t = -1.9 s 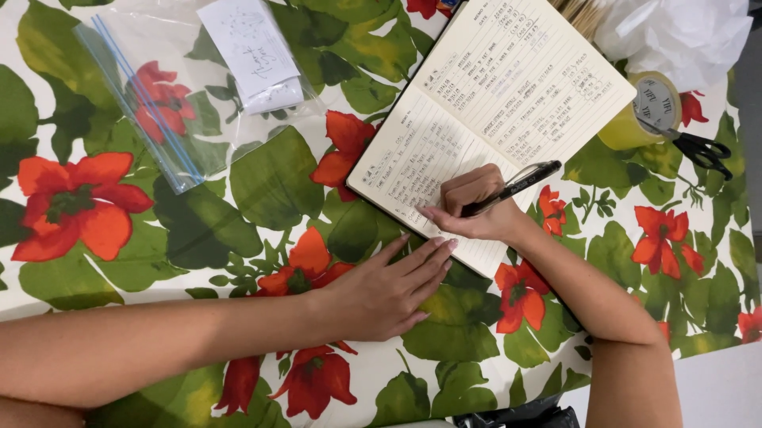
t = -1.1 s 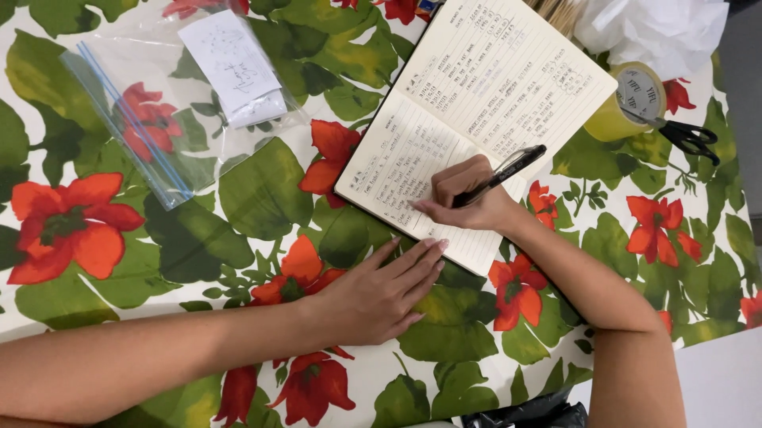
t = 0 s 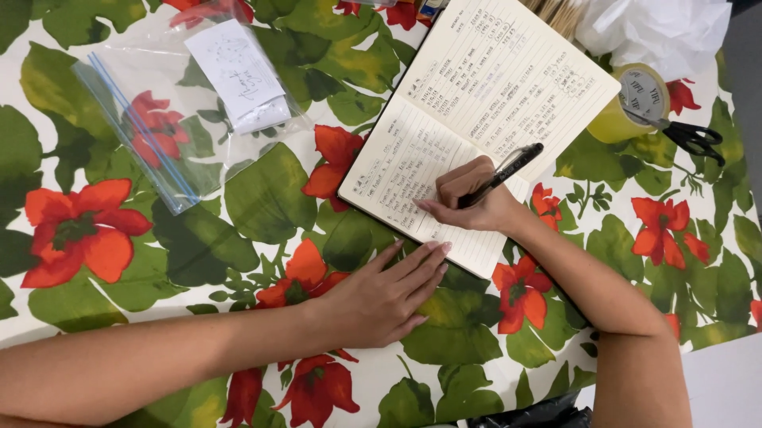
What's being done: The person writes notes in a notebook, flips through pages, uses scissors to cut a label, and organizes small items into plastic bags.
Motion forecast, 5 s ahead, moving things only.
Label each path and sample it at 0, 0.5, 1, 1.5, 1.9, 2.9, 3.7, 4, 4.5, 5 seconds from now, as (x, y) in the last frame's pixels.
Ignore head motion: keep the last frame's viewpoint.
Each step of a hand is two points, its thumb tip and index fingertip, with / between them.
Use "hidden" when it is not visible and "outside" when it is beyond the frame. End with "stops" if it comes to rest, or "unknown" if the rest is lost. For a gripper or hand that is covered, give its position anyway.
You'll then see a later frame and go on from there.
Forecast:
black pen: (499, 177) (505, 170) (499, 174) (494, 129) (247, 170) (477, 130) (522, 184) (506, 174) (576, 183) (503, 147)
clear zip bag with paper notes: (193, 107) (193, 107) (193, 107) (193, 107) (181, 104) (480, 88) (478, 89) (478, 89) (478, 89) (469, 91)
right hand: (419, 207)/(461, 219) (422, 198)/(464, 211) (416, 204)/(471, 207) (440, 154)/(455, 182) (247, 135)/(227, 129) (451, 145)/(449, 85) (518, 151)/(457, 182) (483, 147)/(443, 179) (521, 148)/(502, 147) (459, 166)/(464, 104)

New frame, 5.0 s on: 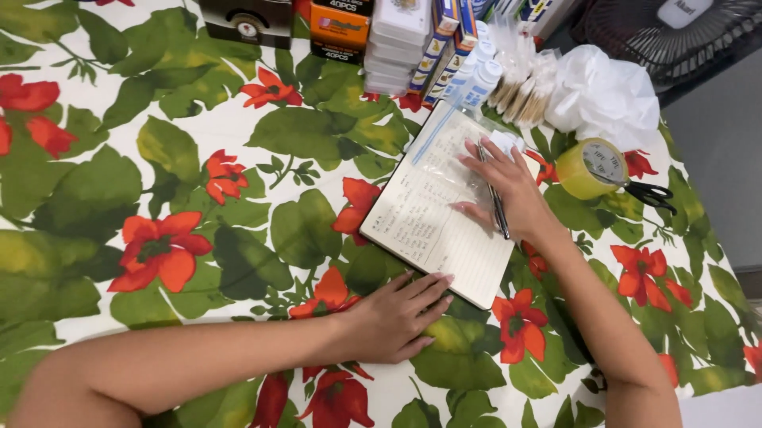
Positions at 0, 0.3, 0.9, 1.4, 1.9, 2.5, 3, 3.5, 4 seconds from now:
black pen: (493, 193) (503, 196) (325, 161) (477, 75) (504, 73) (531, 151) (477, 166) (484, 25) (602, 165)
clear zip bag with paper notes: (464, 152) (485, 156) (292, 87) (263, 145) stops
orange and blue bandage box: (452, 57) (452, 57) (452, 57) (457, 49) (490, 20) (466, 137) (453, 136) stops
orange and blue bandage box: (432, 45) (432, 45) (432, 45) (432, 45) (432, 45) (432, 45) (432, 45) (453, 44) (520, 179)
right hand: (459, 208)/(460, 161) (487, 190)/(475, 172) (307, 123)/(310, 111) (460, 46)/(487, 51) (496, 34)/(512, 43) (509, 123)/(527, 127) (436, 169)/(460, 145) (477, 18)/(495, 12) (568, 151)/(584, 152)

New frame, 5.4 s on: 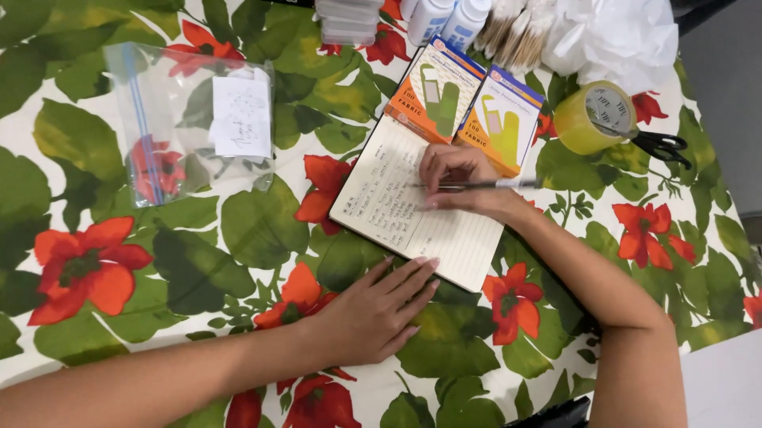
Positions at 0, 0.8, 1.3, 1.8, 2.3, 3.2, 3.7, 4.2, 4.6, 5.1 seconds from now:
black pen: (476, 184) (482, 188) (482, 186) (484, 185) (485, 183) (487, 182) (492, 178) stops
right hand: (420, 207)/(433, 199) (405, 219)/(453, 219) (405, 217)/(454, 220) (406, 213)/(452, 219) (408, 210)/(457, 212) (410, 204)/(456, 212) (411, 203)/(460, 208) (413, 199)/(463, 205) stops

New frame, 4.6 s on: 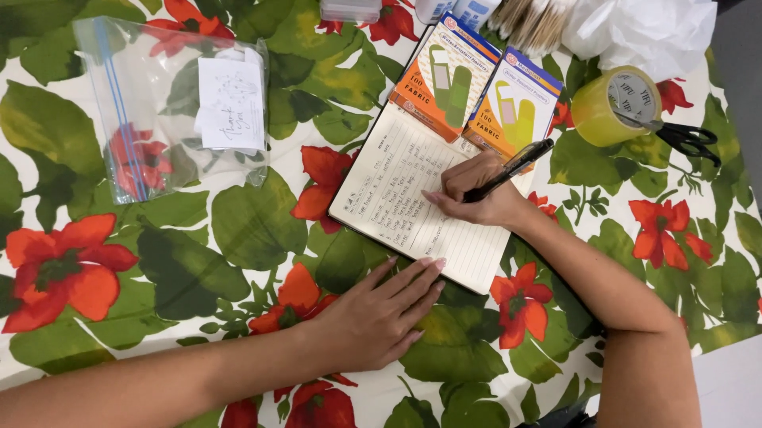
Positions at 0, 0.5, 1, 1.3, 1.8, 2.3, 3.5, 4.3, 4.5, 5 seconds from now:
black pen: (507, 172) (510, 172) (510, 171) (511, 171) (512, 166) (513, 166) (526, 198) (508, 198) (500, 185) (498, 186)
left hand: (421, 335)/(441, 287) (422, 335)/(441, 287) (421, 335)/(440, 286) (422, 335)/(441, 287) (421, 335)/(441, 287) (421, 335)/(441, 286) (464, 345)/(480, 290) (462, 348)/(466, 292) (459, 349)/(458, 282) (456, 350)/(462, 287)
right hand: (422, 195)/(475, 201) (422, 191)/(476, 201) (423, 196)/(476, 200) (425, 193)/(476, 201) (425, 187)/(478, 195) (429, 182)/(481, 195) (447, 216)/(457, 242) (420, 234)/(464, 240) (410, 219)/(455, 228) (405, 212)/(451, 227)

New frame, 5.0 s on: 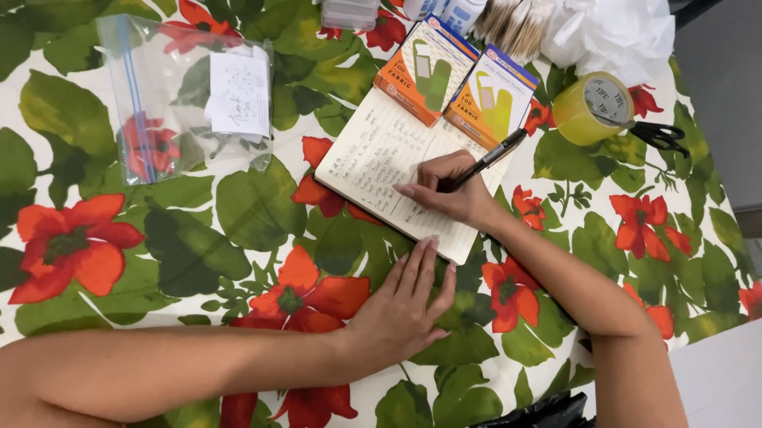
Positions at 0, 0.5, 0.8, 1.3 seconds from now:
black pen: (483, 163) (473, 172) stops
right hand: (398, 190)/(442, 205) (391, 205)/(441, 208) stops

